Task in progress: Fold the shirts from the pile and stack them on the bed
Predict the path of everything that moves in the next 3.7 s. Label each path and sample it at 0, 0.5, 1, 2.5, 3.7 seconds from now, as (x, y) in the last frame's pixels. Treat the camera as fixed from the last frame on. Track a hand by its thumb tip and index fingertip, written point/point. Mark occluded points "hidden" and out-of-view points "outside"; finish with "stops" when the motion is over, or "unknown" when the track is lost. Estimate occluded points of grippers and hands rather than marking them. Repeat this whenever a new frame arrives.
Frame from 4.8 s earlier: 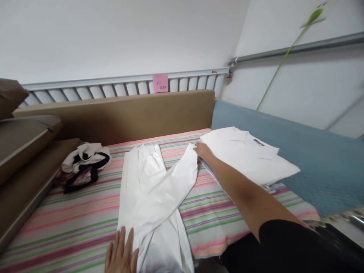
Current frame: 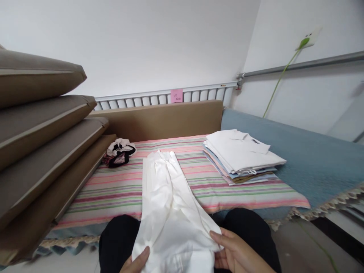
white long-sleeved shirt: (171, 220) (161, 174) (164, 175) (164, 178) (165, 175)
right hand: (209, 229)/(203, 230) (180, 167)/(181, 168) (172, 157)/(171, 156) (174, 151)/(173, 152) (188, 176)/(190, 176)

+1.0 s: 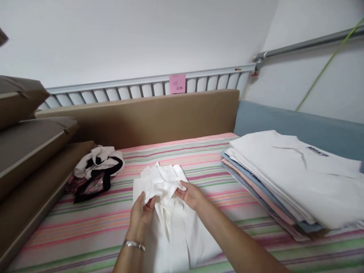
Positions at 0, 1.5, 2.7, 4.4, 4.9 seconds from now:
white long-sleeved shirt: (169, 220) (168, 217) (172, 226) (196, 245) (198, 247)
left hand: (146, 192)/(144, 188) (137, 178)/(136, 180) outside (168, 196)/(157, 187) (170, 196)/(164, 191)
right hand: (179, 181)/(178, 179) (179, 166)/(179, 167) (219, 231)/(219, 224) unknown

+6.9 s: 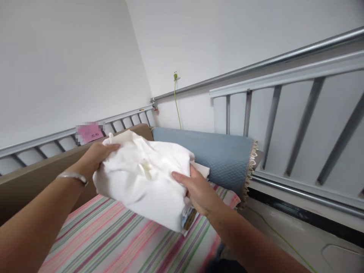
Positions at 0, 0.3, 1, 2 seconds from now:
white long-sleeved shirt: (147, 176) (173, 182) (177, 183) (177, 183)
left hand: (122, 147)/(118, 150) (154, 157)/(151, 158) (159, 158)/(153, 151) (177, 168)/(174, 161)
right hand: (174, 174)/(173, 160) (189, 178)/(192, 174) (192, 181)/(195, 177) (181, 168)/(183, 157)

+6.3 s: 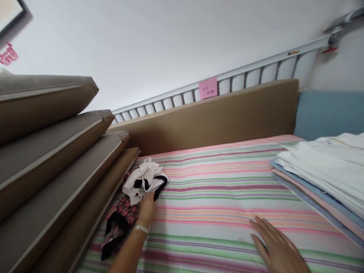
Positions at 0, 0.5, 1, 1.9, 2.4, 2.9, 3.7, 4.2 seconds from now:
white blouse with black collar: (145, 180) (182, 206) (204, 238) (196, 252) outside outside (200, 272) (192, 262)
left hand: (154, 201)/(155, 195) (224, 251)/(225, 243) (219, 257)/(212, 229) outside/(180, 268) outside outside outside outside
right hand: (253, 238)/(250, 220) (257, 238)/(251, 222) (300, 272)/(279, 254) unknown

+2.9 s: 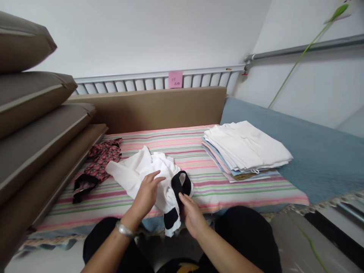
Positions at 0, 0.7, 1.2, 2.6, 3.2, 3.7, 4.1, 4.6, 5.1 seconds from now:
white blouse with black collar: (154, 180) (149, 181) (146, 182) (142, 186) (140, 187) (142, 188) (143, 189) (139, 190) (146, 194)
left hand: (156, 187)/(167, 181) (150, 206)/(147, 199) (146, 204)/(147, 198) (148, 187)/(151, 179) (148, 186)/(154, 179) (148, 184)/(161, 181) (163, 191)/(154, 198) (162, 192)/(162, 196) (124, 232)/(125, 219)
right hand: (179, 193)/(176, 193) (165, 187)/(166, 187) (173, 188)/(168, 185) (161, 185)/(156, 174) (169, 190)/(171, 190) (160, 195)/(163, 201) (170, 186)/(170, 185) (168, 194)/(164, 186) (169, 177)/(171, 179)

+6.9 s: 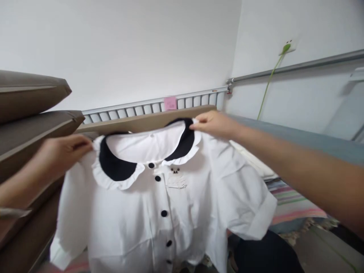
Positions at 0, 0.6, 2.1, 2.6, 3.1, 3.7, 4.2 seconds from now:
white blouse with black collar: (162, 205) (155, 133) (174, 205) (169, 203) (169, 203) (169, 203) (172, 204)
right hand: (190, 125)/(196, 129) (182, 115)/(186, 118) (206, 176)/(207, 173) (212, 173)/(208, 165) (188, 183)/(185, 181) (191, 187)/(187, 185) (206, 176)/(206, 172)

